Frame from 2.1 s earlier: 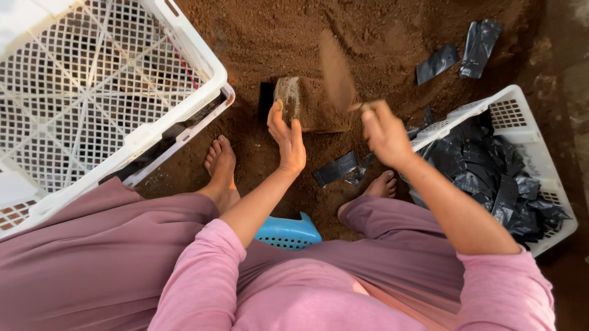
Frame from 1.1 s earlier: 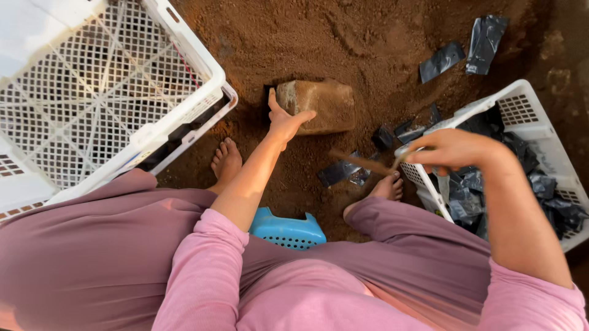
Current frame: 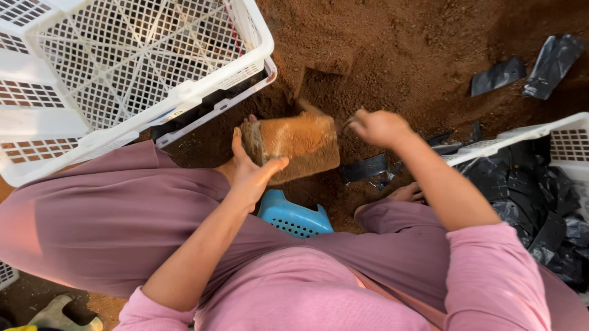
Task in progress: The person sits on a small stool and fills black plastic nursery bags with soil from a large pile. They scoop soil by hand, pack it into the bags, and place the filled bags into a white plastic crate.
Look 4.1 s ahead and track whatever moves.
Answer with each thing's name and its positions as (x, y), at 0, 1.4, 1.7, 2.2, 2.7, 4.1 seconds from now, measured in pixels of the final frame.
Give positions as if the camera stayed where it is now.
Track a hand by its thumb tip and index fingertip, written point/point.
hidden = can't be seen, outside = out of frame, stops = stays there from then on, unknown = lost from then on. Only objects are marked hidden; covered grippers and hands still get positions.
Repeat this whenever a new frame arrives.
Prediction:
soil-covered brick: (293, 147) (294, 176) (295, 177) (299, 177) (307, 170) (344, 85)
wooden-handled trowel: (324, 117) (286, 136) (455, 10) (304, 147) (497, 26) (385, 138)
left hand: (285, 161)/(235, 131) (293, 192)/(249, 157) (295, 193)/(252, 156) (297, 196)/(258, 153) (305, 182)/(265, 142) (340, 90)/(331, 59)
right hand: (354, 124)/(362, 118) (308, 134)/(317, 127) (462, 22)/(469, 33) (326, 147)/(333, 137) (508, 38)/(500, 59) (403, 137)/(417, 134)

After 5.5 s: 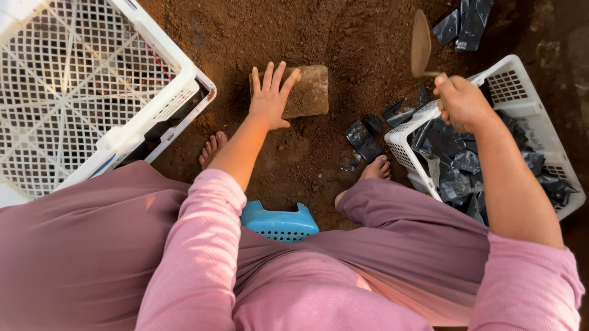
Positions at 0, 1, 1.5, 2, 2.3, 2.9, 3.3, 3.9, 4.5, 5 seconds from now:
soil-covered brick: (293, 92) (326, 96) stops
wooden-handled trowel: (422, 57) (446, 54) (445, 71) stops
black plastic nursery bag: (363, 141) (363, 141) (363, 141) (354, 139) (353, 155) (393, 55) (397, 37) (403, 10) outside outside
left hand: (287, 127)/(293, 72) (316, 127)/(334, 72) (350, 67)/(354, 25) (327, 53)/(332, 11) (343, 63)/(343, 28) (377, 76)/(397, 33) unknown
right hand: (438, 78)/(436, 95) (452, 78)/(449, 82) (388, 126)/(403, 97) (356, 138)/(361, 128) (353, 147)/(361, 135) (423, 58)/(420, 53) (291, 197)/(287, 196) (276, 189)/(277, 194) (300, 181)/(294, 179) (388, 0)/outside

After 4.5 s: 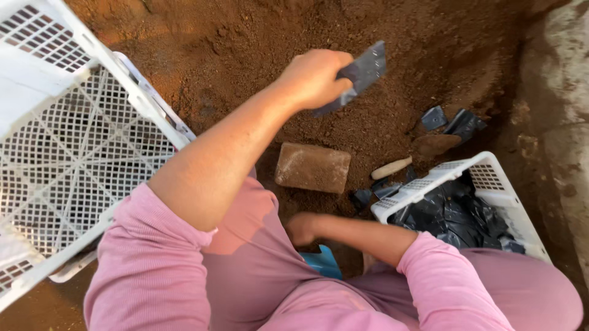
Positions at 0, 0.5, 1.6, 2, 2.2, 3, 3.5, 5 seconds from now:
black plastic nursery bag: (357, 77) (353, 51) (458, 166) (493, 157) (510, 165) (402, 105) (312, 70) (350, 103)
white crate of empty black bags: (458, 216) (458, 216) (496, 239) (527, 248) (531, 245) (529, 221) stops
left hand: (346, 84)/(346, 75) (356, 55)/(366, 55) (493, 177)/(476, 173) (529, 166)/(511, 166) (540, 175)/(528, 171) (418, 125)/(430, 114) (309, 103)/(304, 76) (330, 116)/(322, 113)
right hand: (290, 241)/(285, 238) (356, 111)/(350, 88) (523, 291)/(517, 289) (544, 311)/(539, 308) (544, 304)/(539, 302) outside/(574, 176) (361, 113)/(349, 104) (375, 118)/(383, 130)

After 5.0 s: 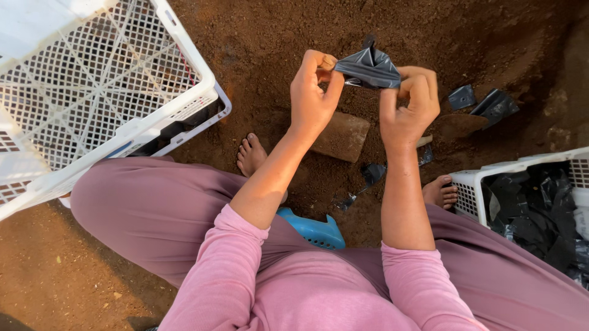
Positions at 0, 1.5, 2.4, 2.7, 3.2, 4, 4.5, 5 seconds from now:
black plastic nursery bag: (368, 69) (353, 88) (360, 87) (359, 88) (364, 91) (353, 112) (359, 88) (369, 62)
left hand: (344, 73)/(336, 69) (347, 79)/(341, 81) (347, 85)/(333, 75) (343, 83)/(332, 76) (350, 87)/(336, 86) (341, 101)/(348, 91) (344, 86)/(357, 80) (348, 72)/(367, 54)
right hand: (390, 79)/(397, 93) (365, 99)/(380, 95) (376, 88)/(390, 93) (374, 90)/(385, 96) (379, 86)/(393, 98) (427, 100)/(414, 107) (420, 76)/(399, 64) (447, 51)/(429, 38)

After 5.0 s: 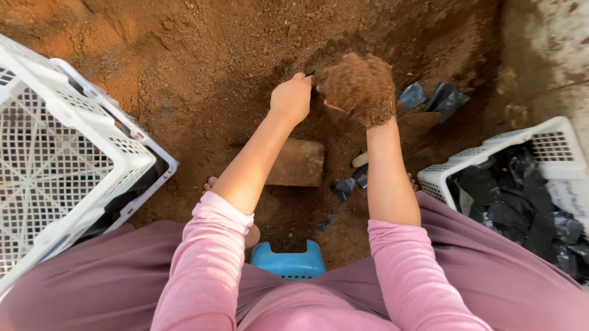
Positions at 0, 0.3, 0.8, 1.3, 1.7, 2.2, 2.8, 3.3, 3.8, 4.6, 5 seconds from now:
black plastic nursery bag: (313, 85) (316, 91) (322, 103) (305, 134) (309, 142) (313, 129) (308, 132) (299, 134) (299, 124) (310, 138) (316, 138)
left hand: (295, 99)/(308, 77) (309, 97)/(310, 90) (307, 89)/(315, 90) (291, 132)/(304, 121) (297, 135)/(311, 132) (300, 138)/(312, 114) (297, 136)/(301, 126) (289, 138)/(298, 121) (271, 120)/(296, 111) (264, 125)/(307, 117) (268, 124)/(315, 125)
right hand: (382, 61)/(363, 50) (352, 65)/(353, 59) (334, 118)/(335, 106) (318, 151)/(319, 141) (332, 91)/(354, 74) (345, 86)/(332, 88) (321, 95)/(322, 104) (305, 152)/(301, 152) (298, 128)/(308, 125) (307, 151)/(308, 140) (318, 142)/(316, 137)

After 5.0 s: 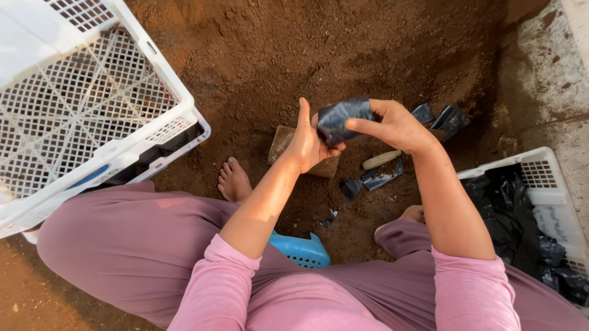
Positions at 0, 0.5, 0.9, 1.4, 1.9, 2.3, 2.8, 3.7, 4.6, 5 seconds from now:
black plastic nursery bag: (344, 121) (343, 122) (338, 119) (327, 136) (327, 135) (327, 135) (327, 135) (326, 138) (325, 133) (324, 138)
left hand: (305, 100)/(342, 112) (298, 103)/(334, 100) (316, 109)/(346, 118) (279, 104)/(287, 106) (285, 77)/(290, 77) (332, 60)/(317, 56) (345, 71)/(337, 73) (313, 130)/(316, 128) (321, 114)/(323, 98) (334, 123)/(341, 113)
right hand: (352, 119)/(349, 117) (345, 116)/(341, 118) (353, 122)/(358, 118) (326, 134)/(334, 133) (376, 91)/(373, 94) (382, 88)/(379, 82) (390, 78)/(371, 75) (374, 83)/(354, 83) (349, 126)/(346, 113) (334, 163)/(342, 144)

